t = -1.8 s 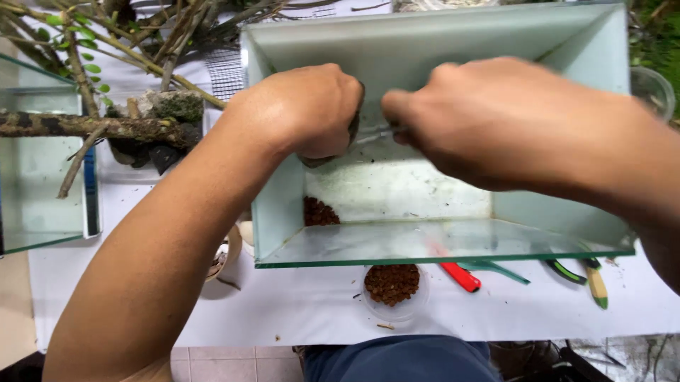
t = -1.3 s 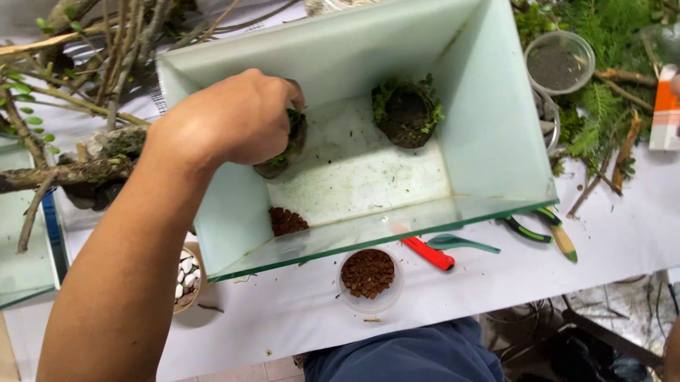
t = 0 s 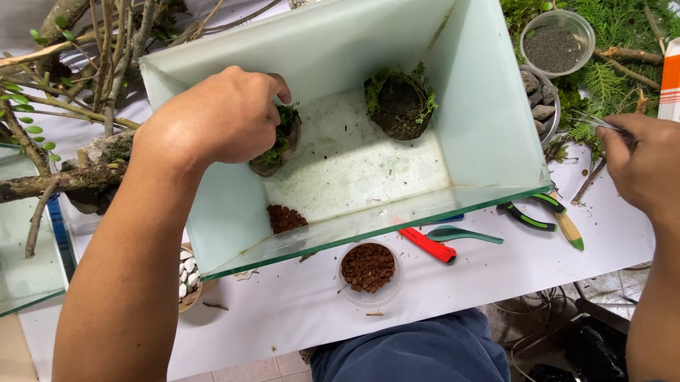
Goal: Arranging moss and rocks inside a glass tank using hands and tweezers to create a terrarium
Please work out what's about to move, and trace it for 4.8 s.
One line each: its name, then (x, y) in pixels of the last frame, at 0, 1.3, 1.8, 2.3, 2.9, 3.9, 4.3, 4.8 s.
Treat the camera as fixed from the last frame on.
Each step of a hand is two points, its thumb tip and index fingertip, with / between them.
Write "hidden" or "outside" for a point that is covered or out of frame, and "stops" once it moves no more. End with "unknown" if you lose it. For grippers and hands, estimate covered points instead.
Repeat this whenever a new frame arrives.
metal tweezers: (606, 125) (649, 107) (592, 100) (448, 82) (296, 104) (277, 161) hidden hidden
bright green moss clump: hidden hidden hidden (354, 117) (265, 145) (254, 183) (248, 171) (257, 171)
left hand: (255, 115)/(281, 104) (250, 113)/(282, 103) (239, 120)/(279, 100) (244, 116)/(282, 93) (248, 112)/(262, 107) (247, 117)/(258, 112) (246, 107)/(258, 103) (248, 111)/(257, 106)
right hand: (599, 128)/(603, 120) (659, 114)/(656, 117) unknown

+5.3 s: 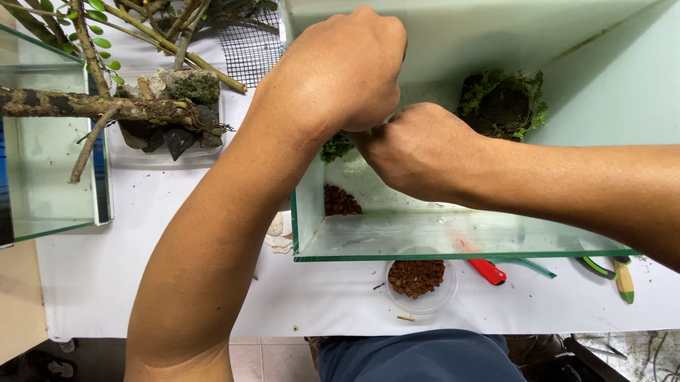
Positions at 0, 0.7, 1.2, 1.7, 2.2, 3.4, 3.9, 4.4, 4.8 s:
left hand: (366, 84)/(370, 74) (367, 101)/(369, 96) (325, 155)/(335, 147) (332, 169)/(334, 153) (340, 165)/(345, 137) (337, 146)/(337, 146) (347, 129)/(344, 146) (336, 93)/(336, 103) (333, 96)/(341, 101)
right hand: (390, 143)/(373, 142) (382, 148)/(382, 155) (392, 146)/(401, 161) (392, 147)/(403, 163) (394, 135)/(406, 153) (379, 131)/(403, 144) (383, 125)/(399, 136) (365, 129)/(381, 124) (363, 136)/(376, 130)

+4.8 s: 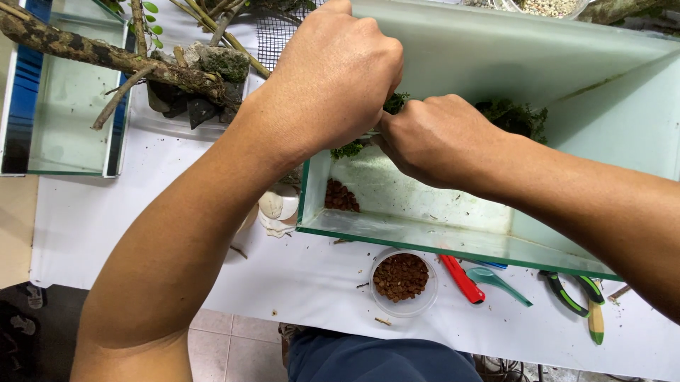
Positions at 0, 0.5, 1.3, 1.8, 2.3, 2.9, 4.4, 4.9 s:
metal tweezers: (371, 135) hidden hidden (400, 88) (401, 95) (402, 97) (400, 98) hidden
left hand: (362, 91)/(367, 97) (366, 90)/(388, 85) (376, 63)/(420, 44) (375, 68)/(421, 47) (376, 70)/(422, 49) (373, 71)/(420, 50) (380, 73)/(414, 54) (381, 80)/(390, 72)
right hand: (380, 133)/(393, 131) (380, 120)/(398, 126) (411, 85)/(435, 100) (420, 92)/(439, 100) (432, 102)/(438, 106) (422, 106)/(442, 116) (413, 105)/(436, 115) (422, 110)/(435, 121)

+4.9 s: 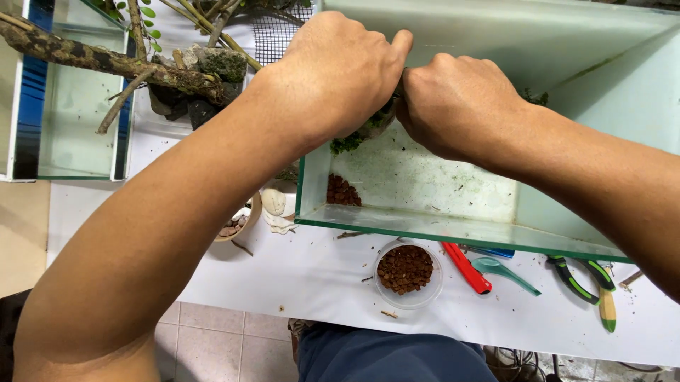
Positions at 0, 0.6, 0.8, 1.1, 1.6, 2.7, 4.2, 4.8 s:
metal tweezers: hidden hidden hidden hidden hidden (420, 103) (346, 153) hidden
left hand: (372, 69)/(381, 61) (366, 89)/(385, 71) (363, 91)/(382, 74) (367, 92)/(381, 79) (363, 96)/(378, 83) (353, 93)/(377, 81) (366, 89)/(383, 80) (373, 84)/(385, 80)
right hand: (415, 97)/(429, 108) (425, 101)/(432, 113) (432, 101)/(434, 113) (439, 102)/(440, 117) (449, 99)/(440, 105) (446, 103)/(461, 113) (395, 142)/(387, 148) (390, 127)/(376, 134)

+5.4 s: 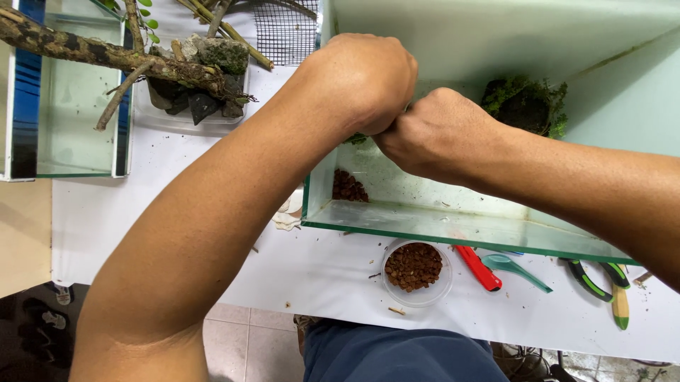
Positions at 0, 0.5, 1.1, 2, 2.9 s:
left hand: (364, 112)/(379, 107) (360, 125)/(357, 133) (353, 130)/(342, 142) (357, 133)/(346, 145) (368, 112)/(374, 120)
right hand: (404, 129)/(401, 140) (417, 129)/(413, 147) (418, 136)/(416, 155) (422, 141)/(417, 149) (423, 136)/(424, 151)

